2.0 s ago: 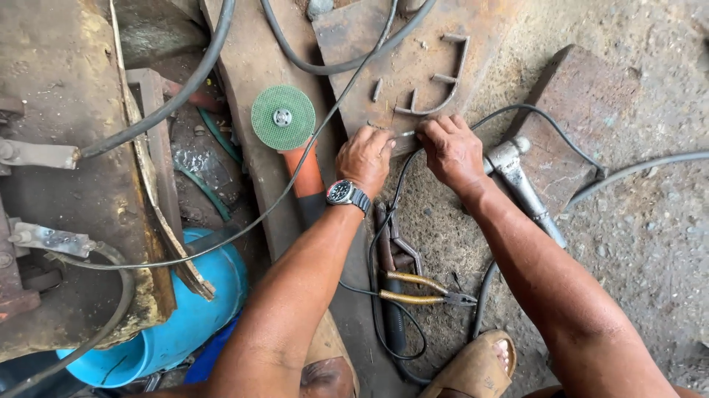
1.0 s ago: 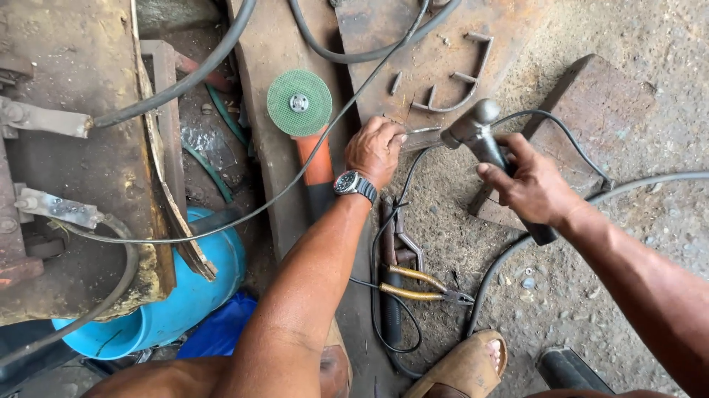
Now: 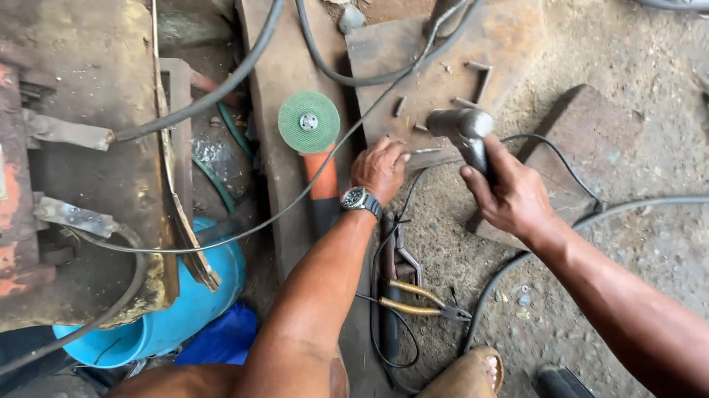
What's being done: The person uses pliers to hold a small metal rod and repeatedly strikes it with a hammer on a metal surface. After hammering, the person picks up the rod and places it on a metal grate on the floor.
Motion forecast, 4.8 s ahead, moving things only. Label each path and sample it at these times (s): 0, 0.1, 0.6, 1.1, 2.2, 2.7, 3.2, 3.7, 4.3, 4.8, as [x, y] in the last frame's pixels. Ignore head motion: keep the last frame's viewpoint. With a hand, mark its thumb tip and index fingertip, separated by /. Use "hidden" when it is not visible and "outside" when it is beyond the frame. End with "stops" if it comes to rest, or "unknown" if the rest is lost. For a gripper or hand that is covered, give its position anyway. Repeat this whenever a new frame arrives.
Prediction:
ball-peen hammer: [476, 153] [482, 166] [469, 162] [465, 159] [490, 156] [485, 171] [461, 164] [461, 163] [493, 174] [485, 175]
right hand: [468, 173]/[480, 142] [473, 182]/[483, 165] [459, 179]/[472, 150] [455, 175]/[464, 148] [480, 170]/[491, 141] [478, 184]/[485, 157] [455, 181]/[462, 149] [456, 180]/[461, 147] [482, 185]/[492, 157] [475, 185]/[489, 161]

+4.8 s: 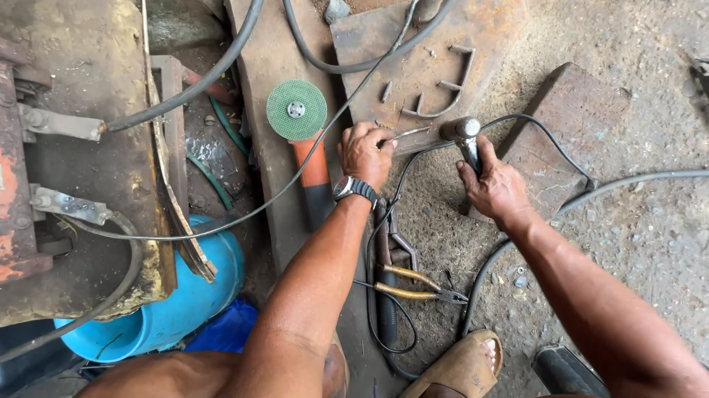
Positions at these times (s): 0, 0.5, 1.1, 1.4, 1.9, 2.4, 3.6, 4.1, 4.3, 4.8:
ball-peen hammer: [471, 155] [468, 155] [463, 156] [462, 153] [437, 153] [433, 154] [446, 146] [441, 142] [434, 152] [439, 152]
right hand: [461, 166]/[475, 142] [455, 164]/[470, 142] [450, 165]/[466, 143] [450, 163]/[463, 144] [426, 165]/[439, 135] [423, 167]/[433, 140] [438, 159]/[450, 137] [432, 156]/[446, 136] [424, 165]/[436, 144] [432, 166]/[442, 146]

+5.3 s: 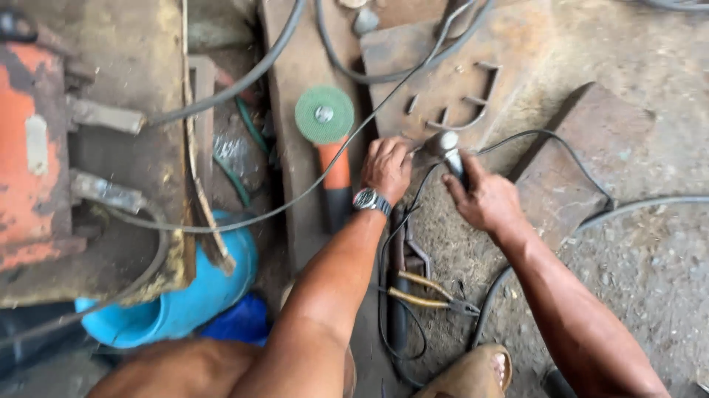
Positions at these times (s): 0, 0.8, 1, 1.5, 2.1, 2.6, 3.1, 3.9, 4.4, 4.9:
ball-peen hammer: [455, 166] [458, 162] [469, 166] [543, 208] [500, 176] [479, 164] [488, 170] [466, 160] [476, 155] [498, 150]
small thin metal rod: [417, 149] [421, 147] [423, 149] [433, 147] stops
right hand: [448, 180]/[457, 158] [438, 174]/[453, 156] [459, 178]/[471, 161] [531, 214]/[542, 191] [490, 189]/[496, 169] [469, 173]/[479, 160] [476, 182]/[487, 166] [456, 173]/[470, 154] [463, 165]/[473, 153] [489, 154]/[499, 144]

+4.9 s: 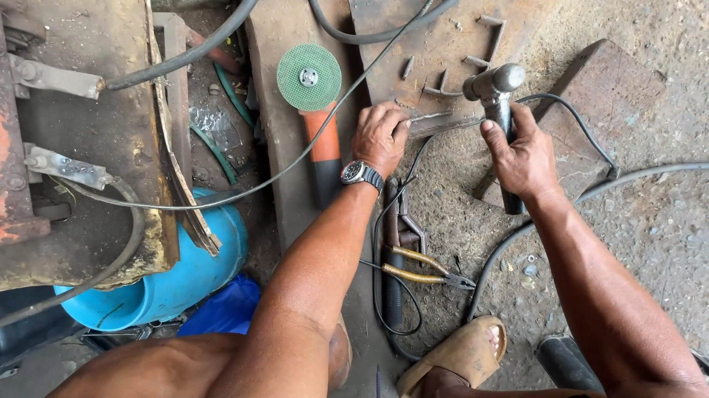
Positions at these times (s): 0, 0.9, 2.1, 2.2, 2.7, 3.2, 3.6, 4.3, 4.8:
ball-peen hammer: [500, 116] [468, 122] [479, 114] [479, 117] [471, 130] [454, 131] [531, 157] [525, 169] [512, 165]
small thin metal rod: [428, 116] [423, 117] [430, 114] [430, 115] [425, 117] [413, 118] [426, 112] [426, 112] [428, 118]
left hand: [407, 123]/[406, 119] [407, 124]/[404, 120] [410, 125]/[409, 119] [410, 125]/[408, 121] [411, 123]/[411, 119] [409, 122]/[407, 118] [389, 133]/[404, 109] [402, 119]/[404, 111] [404, 123]/[409, 115]
right hand: [489, 121]/[500, 110] [462, 137]/[473, 111] [469, 124]/[483, 98] [471, 128]/[483, 104] [458, 143]/[473, 112] [444, 149]/[455, 125] [528, 151]/[516, 151] [518, 166]/[529, 188] [501, 181]/[505, 182]

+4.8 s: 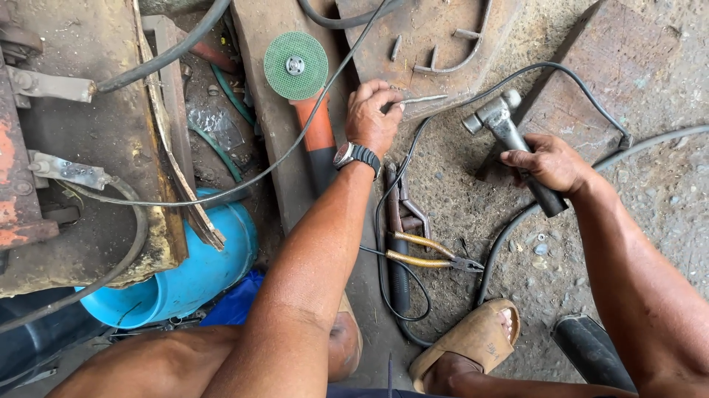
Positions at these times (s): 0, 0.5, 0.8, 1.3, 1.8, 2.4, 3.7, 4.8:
ball-peen hammer: [513, 140] [466, 109] [462, 106] [504, 91] [485, 96] [460, 111] [470, 99] [517, 129]
right hand: [502, 158]/[507, 159] [464, 141]/[474, 86] [454, 132]/[463, 85] [492, 111]/[514, 58] [475, 120]/[493, 69] [462, 141]/[468, 94] [464, 121]/[476, 73] [515, 139]/[511, 98]

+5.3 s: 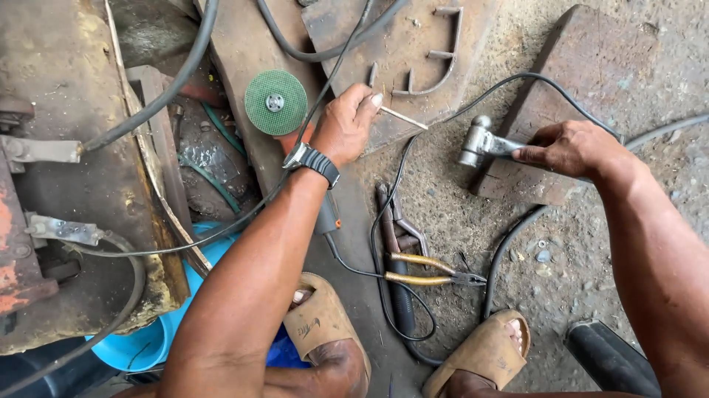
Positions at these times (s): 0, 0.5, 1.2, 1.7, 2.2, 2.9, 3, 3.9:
ball-peen hammer: [505, 147] [500, 143] [492, 139] [492, 139] [492, 139] [492, 139] [492, 139] hidden
small thin metal rod: [401, 116] [440, 102] outside [628, 122] [670, 375] outside outside outside
black plastic chair: [609, 356] [609, 356] [609, 356] [609, 356] [609, 356] [609, 356] [609, 356] [701, 321]
left hand: [377, 98]/[377, 103] [439, 57]/[406, 76] [369, 332]/[359, 303] outside outside outside outside outside
right hand: [511, 153]/[520, 148] [448, 109]/[430, 99] [521, 3]/[501, 26] [628, 138]/[608, 124] outside outside outside outside

